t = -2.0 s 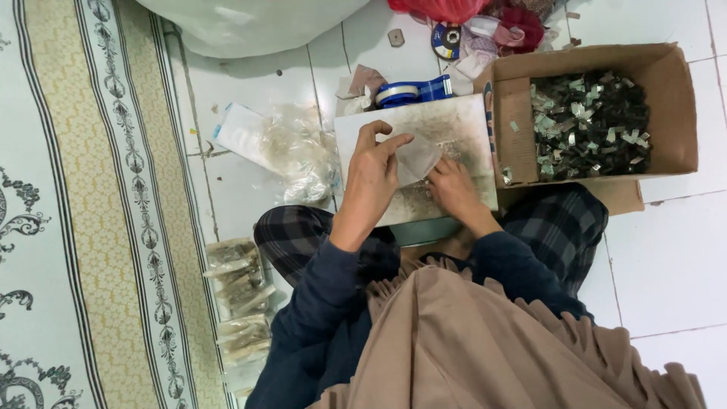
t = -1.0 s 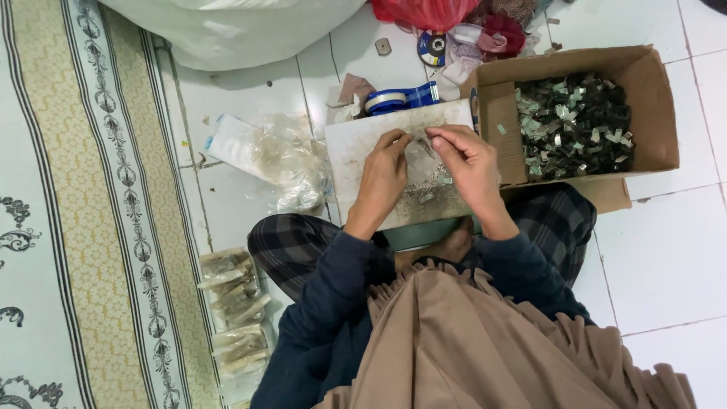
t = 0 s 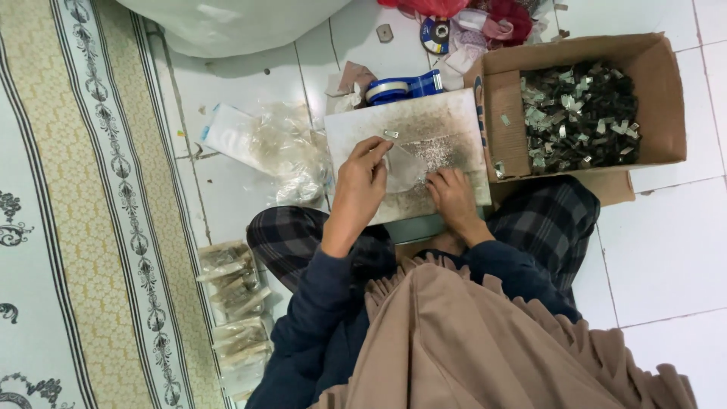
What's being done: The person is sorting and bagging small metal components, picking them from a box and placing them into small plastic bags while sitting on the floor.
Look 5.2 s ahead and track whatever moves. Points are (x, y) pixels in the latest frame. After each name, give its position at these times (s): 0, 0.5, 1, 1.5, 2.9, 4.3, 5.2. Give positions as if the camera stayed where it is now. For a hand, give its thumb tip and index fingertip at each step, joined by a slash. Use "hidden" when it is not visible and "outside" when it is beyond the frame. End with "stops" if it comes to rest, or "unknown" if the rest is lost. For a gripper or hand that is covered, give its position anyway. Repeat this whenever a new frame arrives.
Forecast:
small clear plastic bag: (402, 168) (409, 167) (421, 159) (376, 175) (383, 153) (392, 74) (411, 60)
small metal plate: hidden (430, 181) (441, 135) hidden hidden hidden hidden
left hand: (379, 161)/(391, 138) (390, 159)/(400, 136) (394, 158)/(403, 136) (356, 166)/(365, 134) (357, 147)/(361, 123) (359, 162)/(349, 148) (406, 173)/(407, 173)
right hand: (424, 183)/(428, 174) (428, 178)/(431, 173) (441, 149)/(445, 141) (389, 131)/(388, 124) (409, 136)/(405, 133) (396, 110)/(387, 128) (396, 96)/(390, 96)

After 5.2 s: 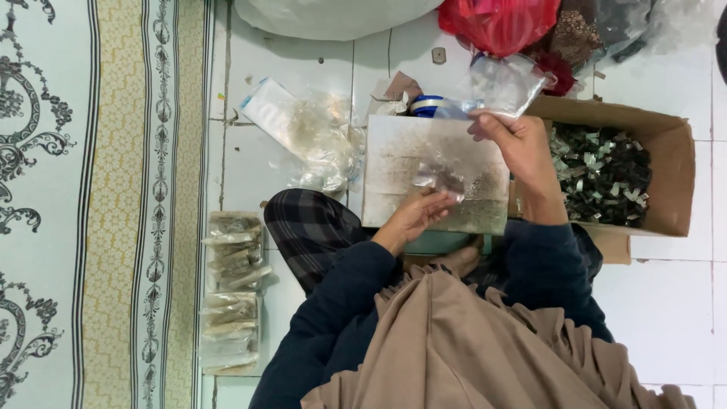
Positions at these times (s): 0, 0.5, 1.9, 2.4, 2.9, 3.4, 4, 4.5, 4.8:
small clear plastic bag: (503, 89) (432, 181) (431, 190) (431, 207) (432, 208) (431, 205) (433, 198) (436, 191) (438, 191)
left hand: (445, 191)/(443, 192) (387, 172)/(387, 156) (422, 216)/(419, 214) (416, 210)/(422, 204) (418, 220)/(417, 207) (417, 205)/(408, 201) (419, 206)/(421, 199) (423, 191)/(426, 190) (423, 191)/(425, 190)
right hand: (478, 116)/(470, 115) (440, 223)/(438, 215) (425, 225)/(429, 202) (441, 211)/(445, 199) (437, 220)/(443, 205) (443, 206)/(451, 200) (446, 203)/(450, 200) (445, 190)/(456, 194) (472, 150)/(475, 146)

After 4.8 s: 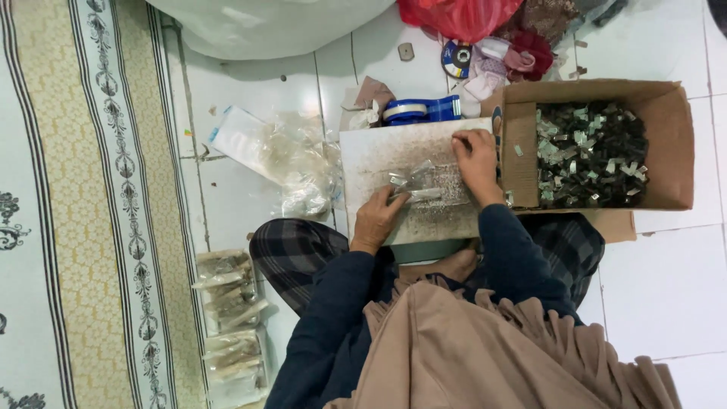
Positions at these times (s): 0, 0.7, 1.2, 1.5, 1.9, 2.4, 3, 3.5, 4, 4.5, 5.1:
small clear plastic bag: (419, 195) (418, 191) (418, 192) (419, 189) (419, 189) (417, 190) (403, 193) (391, 185) (398, 179) (302, 241) (180, 332)
left hand: (404, 198)/(406, 196) (399, 196)/(408, 193) (399, 196)/(408, 192) (402, 194)/(407, 191) (401, 193)/(407, 191) (396, 193)/(405, 190) (397, 196)/(400, 192) (392, 193)/(396, 190) (389, 189)/(393, 185) (281, 221)/(290, 209) (208, 316)/(185, 312)
right hand: (451, 143)/(453, 138) (446, 109)/(450, 107) (458, 101)/(453, 99) (468, 102)/(468, 92) (466, 109)/(469, 99) (460, 133)/(465, 107) (417, 191)/(400, 160) (412, 183)/(405, 146) (412, 178)/(428, 166) (312, 238)/(311, 227) (214, 318)/(218, 319)

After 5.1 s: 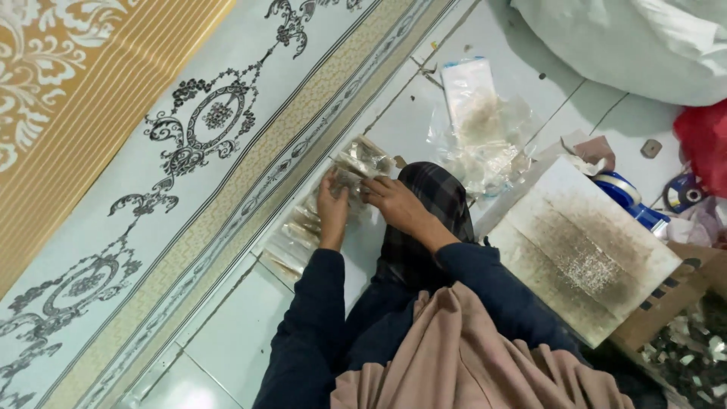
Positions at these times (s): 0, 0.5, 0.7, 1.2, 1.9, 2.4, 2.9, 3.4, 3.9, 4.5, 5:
left hand: (348, 189)/(335, 171) (383, 192)/(367, 168) (466, 223)/(470, 194) (558, 320)/(584, 313) (581, 336)/(604, 332) (581, 335)/(603, 330) (676, 332)/(686, 341) (609, 293)/(604, 298) (596, 304)/(592, 308) (578, 313)/(570, 312) (583, 316)/(578, 319)
right hand: (370, 196)/(370, 199) (438, 204)/(433, 202) (507, 233)/(503, 225) (602, 354)/(608, 348) (669, 368)/(673, 359) (597, 326)/(599, 316) (603, 320)/(600, 321) (610, 335)/(609, 337) (696, 388)/(707, 390) (588, 347)/(583, 347) (584, 344)/(580, 346)

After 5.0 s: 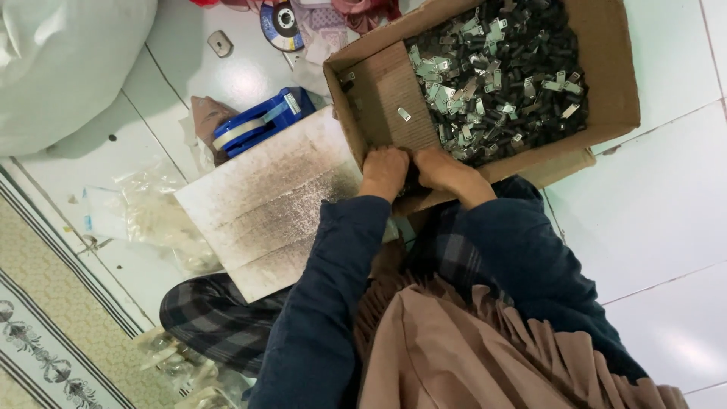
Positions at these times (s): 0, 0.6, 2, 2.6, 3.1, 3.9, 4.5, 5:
bunch of small metal plates: hidden (402, 167) (363, 170) (279, 194) (270, 189) stops
few small metal plates: hidden hidden hidden hidden hidden hidden (395, 138) (374, 143)
left hand: (392, 163)/(393, 171) (402, 170)/(400, 158) (322, 189)/(341, 180) (231, 218)/(246, 201) (363, 172)/(374, 153) (397, 155)/(399, 157) (382, 158)/(383, 137) (360, 168)/(362, 150)
right hand: (422, 175)/(426, 176) (412, 178)/(406, 159) (351, 185)/(347, 164) (272, 210)/(257, 197) (396, 152)/(394, 141) (413, 151)/(416, 154) (401, 148)/(400, 132) (394, 149)/(384, 140)

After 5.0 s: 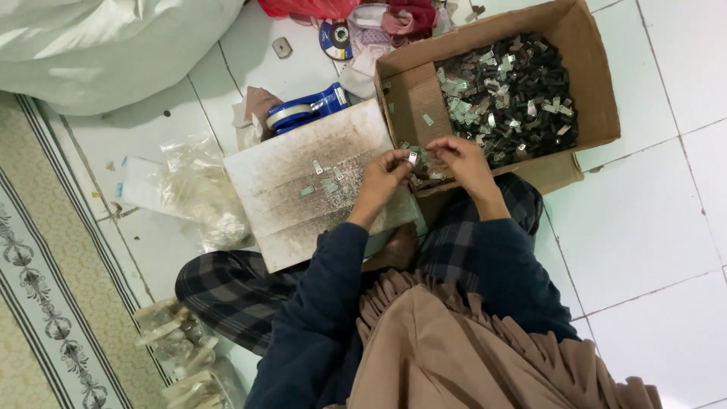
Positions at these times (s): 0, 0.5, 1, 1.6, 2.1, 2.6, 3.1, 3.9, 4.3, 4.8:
few small metal plates: (411, 158) (407, 159) (380, 162) (356, 166) (335, 169) stops
left hand: (409, 166)/(410, 153) (403, 166)/(405, 155) (376, 173)/(377, 162) (366, 165)/(374, 150) (417, 164)/(418, 163) (421, 162)/(418, 161) (420, 167)/(417, 165) (418, 159)/(420, 167) (433, 134)/(429, 130) (423, 123)/(422, 122)
right hand: (435, 156)/(428, 148) (421, 141)/(419, 135) (413, 148)/(420, 143) (406, 143)/(406, 137) (444, 154)/(441, 158) (445, 157)/(442, 162) (442, 161)/(440, 170) (442, 163)/(441, 166) (433, 137)/(436, 132) (443, 123)/(441, 120)

